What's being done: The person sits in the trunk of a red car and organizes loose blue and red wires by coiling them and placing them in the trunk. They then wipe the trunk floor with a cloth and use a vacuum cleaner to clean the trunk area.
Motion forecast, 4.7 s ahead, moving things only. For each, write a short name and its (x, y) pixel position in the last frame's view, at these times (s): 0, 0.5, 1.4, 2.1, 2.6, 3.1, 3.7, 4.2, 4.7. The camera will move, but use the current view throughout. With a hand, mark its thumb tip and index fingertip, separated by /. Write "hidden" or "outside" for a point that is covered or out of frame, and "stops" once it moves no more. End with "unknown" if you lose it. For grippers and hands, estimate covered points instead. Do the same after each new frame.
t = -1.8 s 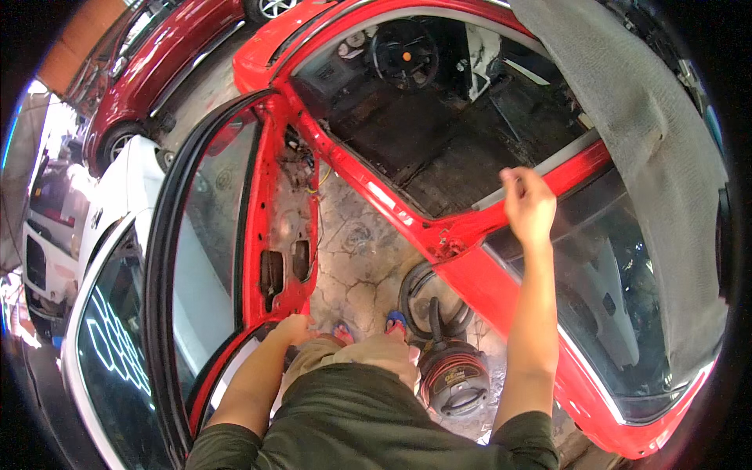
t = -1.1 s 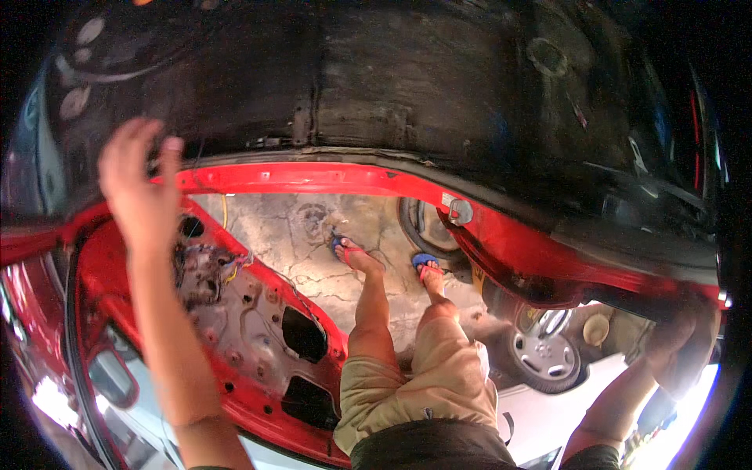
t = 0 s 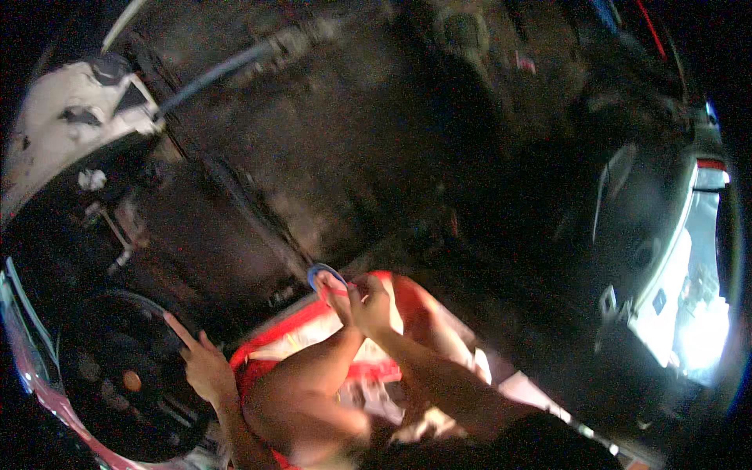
long blue wire: hidden hidden (523, 72) (482, 27) (488, 22) (472, 94) (542, 48) (367, 48) (400, 57)
left hand: (199, 341)/(165, 322) (268, 222)/(222, 208) (500, 125)/(484, 127) (433, 30)/(447, 50) (486, 69)/(495, 82) (491, 57)/(499, 69) (480, 36)/(491, 45) outside (395, 35)/(403, 53)
right hand: (351, 292)/(357, 289) (476, 80)/(484, 80) (516, 70)/(533, 65) (480, 39)/(482, 28) (489, 26)/(476, 18) (542, 123)/(553, 138) (652, 106)/(645, 100) (522, 62)/(514, 71) (367, 92)/(364, 98)

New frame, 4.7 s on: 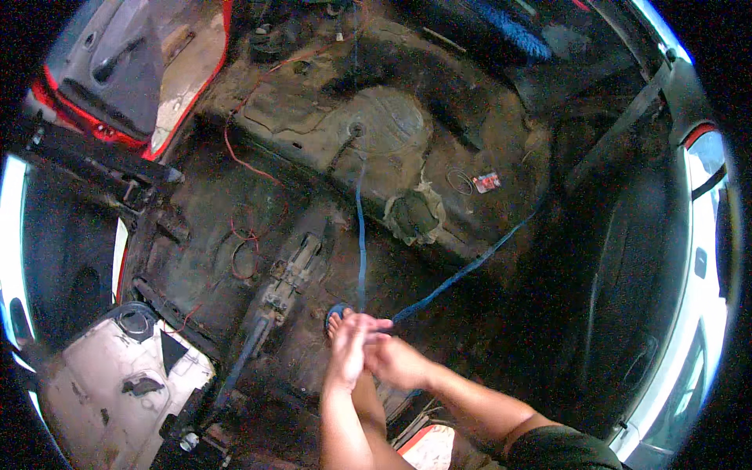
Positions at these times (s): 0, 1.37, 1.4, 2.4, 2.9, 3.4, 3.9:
long blue wire: (376, 320) (253, 368) (254, 368) (239, 306) (313, 287) (395, 371) (265, 197)
left hand: (362, 316)/(377, 319) (230, 386)/(235, 397) (230, 394)/(232, 404) (166, 399)/(176, 409) (199, 326)/(207, 347) (432, 391)/(435, 401) (364, 406)/(365, 412)
right hand: (366, 364)/(366, 363) (345, 341)/(335, 333) (365, 313)/(353, 304) (543, 227)/(547, 224) (412, 279)/(406, 275) (438, 212)/(410, 235) (258, 210)/(240, 201)

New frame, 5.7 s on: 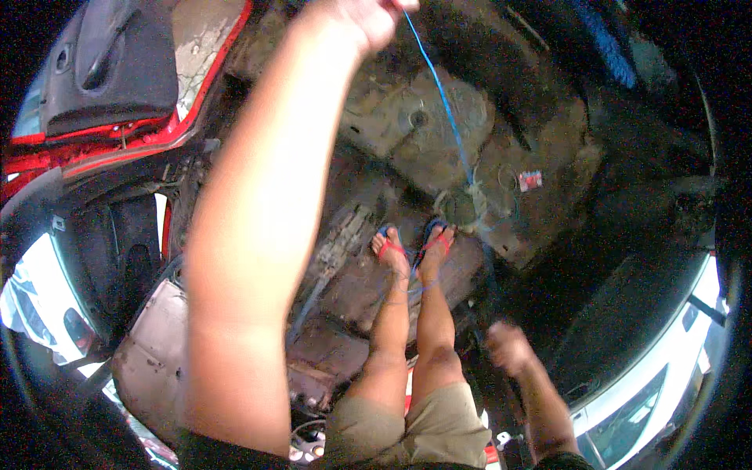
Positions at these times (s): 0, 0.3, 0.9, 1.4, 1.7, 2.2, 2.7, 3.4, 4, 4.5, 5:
long blue wire: (447, 106) (481, 78) (478, 68) outside outside outside (429, 1) (415, 9) (418, 0) outside outside
right hand: (488, 327)/(482, 339) (639, 170)/(645, 158) (516, 79)/(514, 69) (476, 148)/(465, 149) (533, 149)/(527, 155) (423, 38)/(419, 16) (535, 43)/(541, 52) (470, 7)/(451, 8) outside/(428, 7) (518, 84)/(526, 95) (377, 59)/(372, 49)

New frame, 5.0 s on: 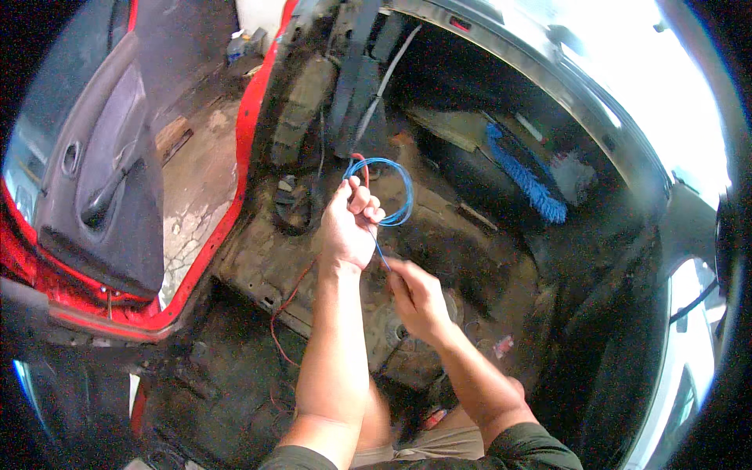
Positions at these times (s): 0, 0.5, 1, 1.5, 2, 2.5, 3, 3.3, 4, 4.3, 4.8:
long blue wire: (380, 193) (403, 214) (386, 200) (393, 204) (382, 197) (373, 193) (370, 200) (374, 208) (396, 203) (405, 208) (402, 213)
left hand: (344, 181)/(356, 184) (377, 178)/(398, 191) (339, 176)/(353, 190) (365, 179)/(377, 191) (338, 169)/(341, 185) (323, 162)/(333, 173) (343, 167)/(346, 194) (347, 179)/(352, 197) (385, 183)/(395, 184) (392, 181)/(401, 195) (367, 175)/(391, 189)
right hand: (393, 277)/(388, 267) (454, 189)/(464, 194) (428, 331)/(423, 340) (423, 202)/(425, 195) (405, 349)/(412, 319) (446, 303)/(452, 311) (461, 259)/(474, 259) (525, 248)/(532, 252) (401, 260)/(403, 252) (422, 217)/(429, 200) (433, 182)/(409, 180)

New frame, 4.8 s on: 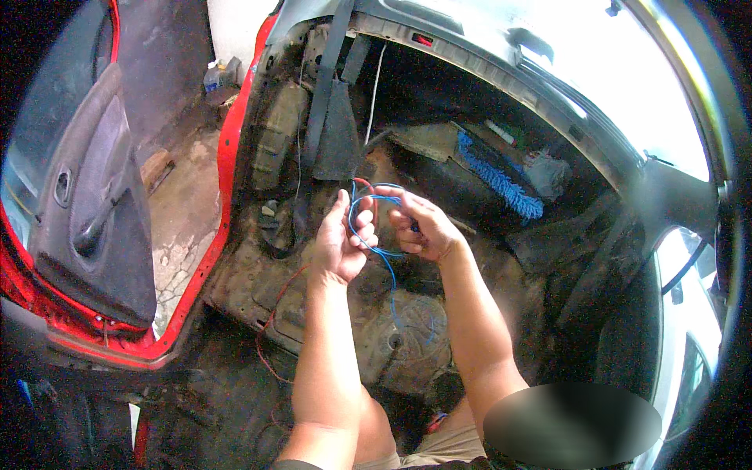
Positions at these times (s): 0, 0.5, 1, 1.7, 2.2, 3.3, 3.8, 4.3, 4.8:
long blue wire: (378, 223) (386, 209) (363, 208) (365, 206) (378, 210) (375, 211) (367, 206) (366, 210) (376, 203)
left hand: (342, 191)/(365, 201) (355, 193)/(368, 198) (319, 186)/(332, 202) (332, 188)/(342, 192) (344, 185)/(362, 192) (333, 180)/(353, 191) (335, 186)/(349, 192) (322, 180)/(349, 186) (332, 182)/(347, 198)
right hand: (405, 191)/(382, 192) (401, 183)/(395, 207) (439, 301)/(439, 309) (401, 303)/(401, 277) (379, 200)/(376, 197) (445, 213)/(452, 225) (373, 278)/(368, 254) (401, 234)/(401, 219) (403, 181)/(385, 175)

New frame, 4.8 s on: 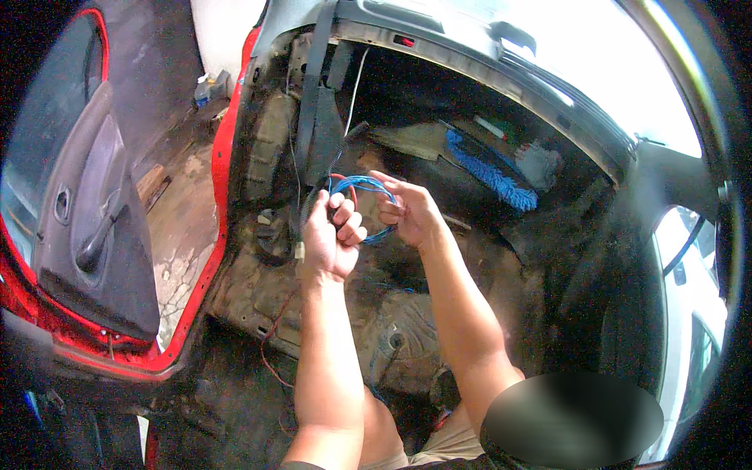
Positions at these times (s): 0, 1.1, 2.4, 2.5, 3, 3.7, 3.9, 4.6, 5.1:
long blue wire: (362, 207) (347, 202) (336, 204) (337, 204) (360, 230) (354, 220) (354, 216) (354, 206) (359, 218)
small pale wire loop: hidden hidden hidden hidden hidden (479, 342) (470, 337) (356, 280) hidden
left hand: (318, 189)/(333, 204) (320, 190)/(340, 193) (292, 193)/(308, 197) (291, 192)/(307, 196) (337, 193)/(353, 203) (322, 193)/(345, 189) (320, 190)/(348, 187) (313, 196)/(353, 200) (318, 196)/(331, 206)
right hand: (387, 184)/(369, 179) (340, 247)/(337, 208) (370, 309)/(363, 300) (374, 313)/(369, 310) (355, 197)/(358, 186) (469, 344)/(473, 339) (463, 336)/(469, 331) (360, 237)/(358, 228) (386, 282)/(386, 280)

